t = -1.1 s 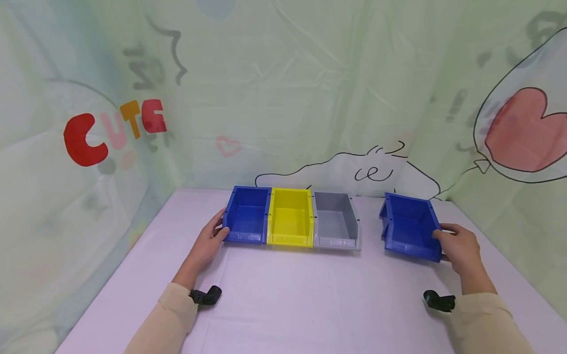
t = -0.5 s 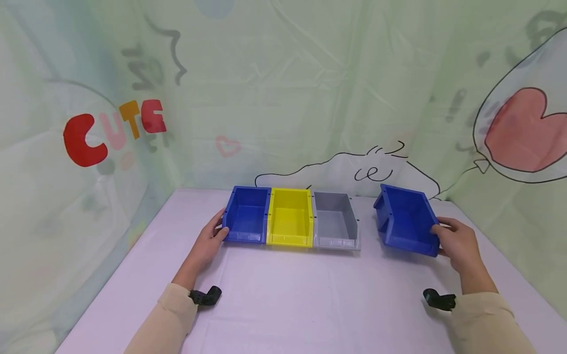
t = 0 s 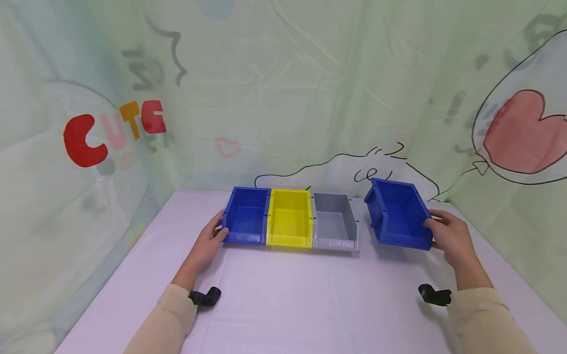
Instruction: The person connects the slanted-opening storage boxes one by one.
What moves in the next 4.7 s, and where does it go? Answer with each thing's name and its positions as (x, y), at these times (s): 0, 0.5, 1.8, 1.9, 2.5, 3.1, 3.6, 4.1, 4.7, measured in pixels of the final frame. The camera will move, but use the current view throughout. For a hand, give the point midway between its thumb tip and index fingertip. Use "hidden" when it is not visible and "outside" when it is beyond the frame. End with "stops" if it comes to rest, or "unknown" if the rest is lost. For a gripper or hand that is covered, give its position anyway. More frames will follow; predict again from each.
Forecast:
blue slanted-opening storage box: (400, 213) (391, 208) (385, 211) (385, 212) (385, 211) (384, 211) (381, 209) (386, 208) (386, 208)
right hand: (441, 214) (431, 210) (423, 209) (424, 209) (424, 209) (410, 198) (391, 204) (376, 216) (374, 218)

